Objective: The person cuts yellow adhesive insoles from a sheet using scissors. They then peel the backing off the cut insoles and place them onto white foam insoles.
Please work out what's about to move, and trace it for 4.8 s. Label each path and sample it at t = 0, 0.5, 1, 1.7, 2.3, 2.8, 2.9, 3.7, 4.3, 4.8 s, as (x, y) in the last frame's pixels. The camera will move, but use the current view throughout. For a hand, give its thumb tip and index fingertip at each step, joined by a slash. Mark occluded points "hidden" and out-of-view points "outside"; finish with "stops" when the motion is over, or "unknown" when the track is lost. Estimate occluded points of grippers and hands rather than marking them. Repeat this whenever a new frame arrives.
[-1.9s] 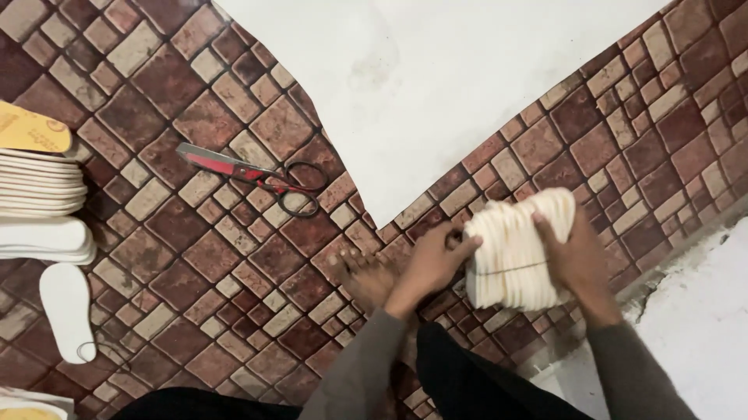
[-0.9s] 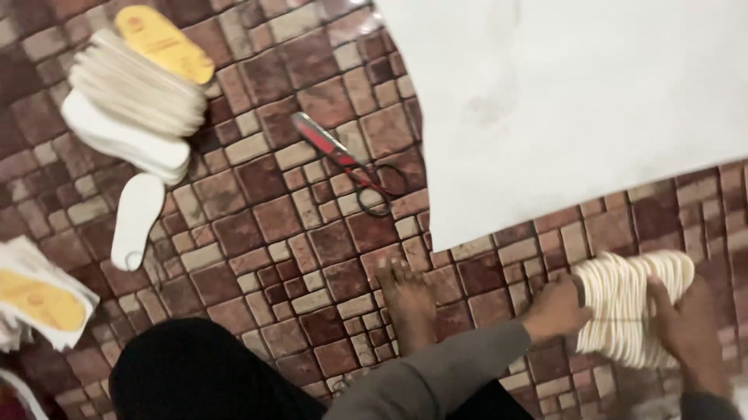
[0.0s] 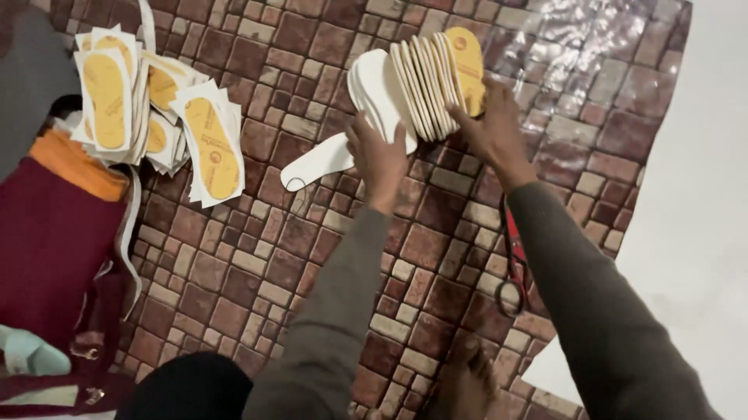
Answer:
loose stack of yellow-and-white insoles: (418, 87) (424, 93) (436, 85) (445, 72) (423, 130) (448, 160) (451, 165) (631, 280) outside outside
yellow-backed white insole: (324, 160) (324, 160) (324, 160) (324, 160) (324, 160) (324, 160) (324, 160) (584, 250) (698, 408) (672, 412)
left hand: (400, 123)/(366, 113) (400, 115)/(360, 104) (393, 84)/(383, 65) (416, 100)/(393, 74) (426, 170)/(373, 135) (411, 166)/(396, 142) (377, 149)/(350, 131) (623, 234)/(604, 223) outside/(735, 415) (712, 416)/outside
right hand: (449, 103)/(483, 79) (427, 91)/(461, 65) (405, 95)/(440, 57) (412, 103)/(458, 57) (445, 156)/(446, 131) (419, 152)/(408, 170) (436, 158)/(426, 173) (701, 294)/(645, 282) outside outside

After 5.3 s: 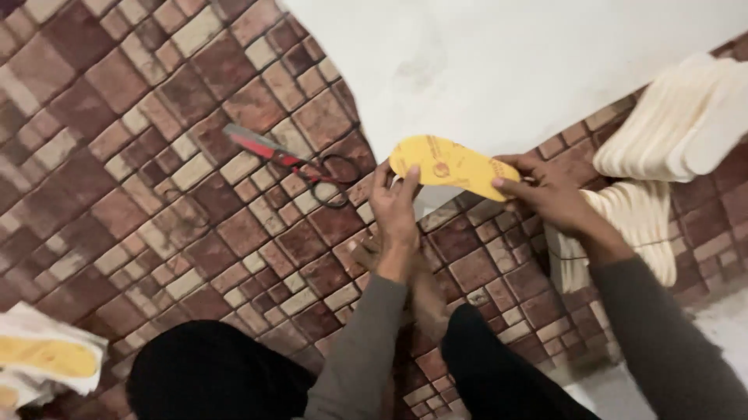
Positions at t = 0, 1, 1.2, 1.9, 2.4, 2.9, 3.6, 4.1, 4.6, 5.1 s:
loose stack of yellow-and-white insoles: (678, 119) (678, 119) (678, 119) (678, 119) (678, 119) (678, 119) (703, 119) (693, 111) (680, 111) (638, 107)
yellow-backed white insole: (453, 166) (443, 175) (443, 176) (444, 175) (447, 174) (457, 173) (445, 180) stops
yellow-backed white insole: hidden hidden hidden hidden hidden hidden hidden hidden (644, 82) (552, 103)
left hand: (420, 168)/(402, 153) (403, 202)/(393, 197) (405, 203)/(393, 196) (407, 207)/(393, 196) (407, 208)/(395, 197) (432, 206)/(436, 184) (661, 155)/(618, 127) (643, 108)/(637, 109) (638, 128)/(613, 96) (541, 148)/(525, 102)
right hand: (493, 182)/(491, 159) (484, 177)/(485, 152) (485, 176)/(485, 156) (487, 173)/(484, 155) (489, 170)/(486, 151) (572, 142)/(598, 117) (673, 151)/outside (685, 140)/outside (703, 119)/(715, 100) (585, 85)/(602, 47)

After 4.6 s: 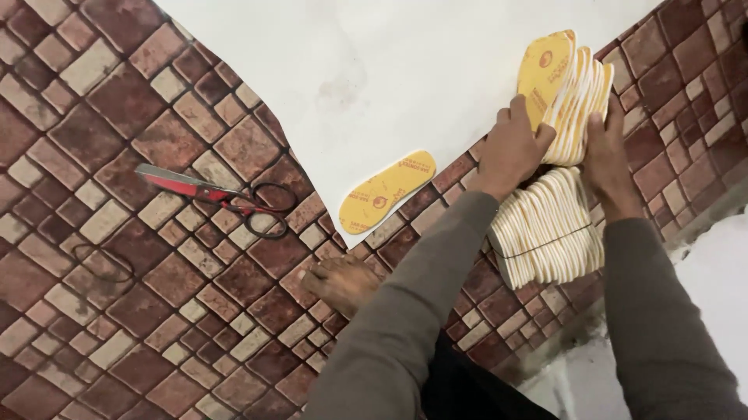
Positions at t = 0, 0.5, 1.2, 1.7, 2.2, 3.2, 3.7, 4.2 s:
loose stack of yellow-and-white insoles: (579, 105) (555, 100) stops
yellow-backed white insole: (542, 82) (469, 102) (365, 144) stops
yellow-backed white insole: hidden hidden (479, 91) (479, 91) (479, 91) (495, 85) (477, 91) (346, 117)
left hand: (546, 124)/(521, 96) (461, 151)/(439, 109) (316, 188)/(306, 181) (317, 191)/(304, 183) (318, 190)/(304, 181) (315, 183)/(309, 172) (330, 164)/(331, 151) (294, 134)/(282, 127)
right hand: (596, 110)/(604, 92) (488, 89)/(496, 53) (405, 149)/(398, 109) (402, 147)/(397, 123) (402, 149)/(397, 127) (460, 121)/(500, 86) (463, 125)/(504, 81) (392, 104)/(385, 70)

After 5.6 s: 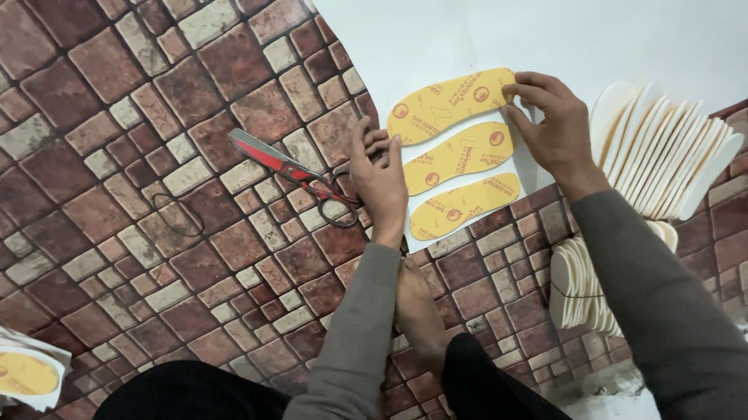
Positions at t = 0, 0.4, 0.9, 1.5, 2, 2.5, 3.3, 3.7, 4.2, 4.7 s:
yellow-backed white insole: (605, 124) (605, 124) (603, 143) (551, 153) (449, 50) (437, 35) (431, 40) stops
left hand: (396, 139)/(369, 120) (396, 140)/(386, 122) (403, 148)/(402, 135) (494, 182)/(493, 162) (391, 82)/(373, 71) (384, 68)/(372, 57) (378, 63)/(362, 52) (381, 67)/(365, 57) (381, 69)/(362, 53) (451, 92)/(451, 82)
right hand: (505, 110)/(508, 88) (505, 109)/(507, 88) (588, 109)/(644, 70) (579, 128)/(609, 79) (508, 66)/(511, 28) (497, 49)/(499, 21) (491, 39)/(490, 19) (492, 39)/(492, 20) outside unknown

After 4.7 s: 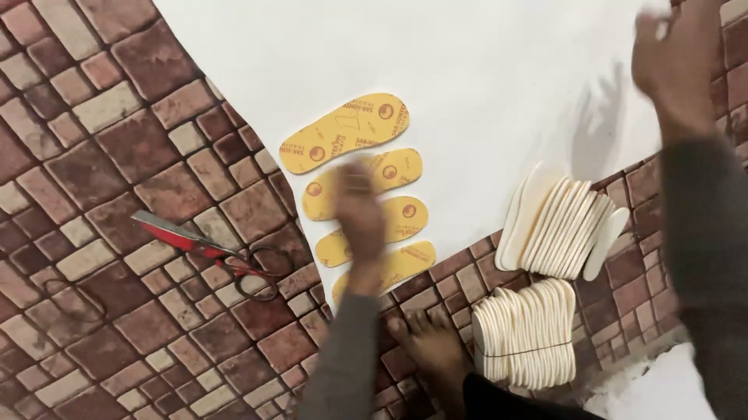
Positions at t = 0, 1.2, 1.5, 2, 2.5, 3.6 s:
yellow-backed white insole: (518, 216) (436, 210) (397, 188) (302, 73) (299, 55) (299, 56)
left hand: (361, 175)/(361, 164) (414, 202)/(381, 170) (332, 181)/(317, 149) (266, 104)/(243, 95) (259, 98)/(242, 89) (257, 99)/(239, 86)

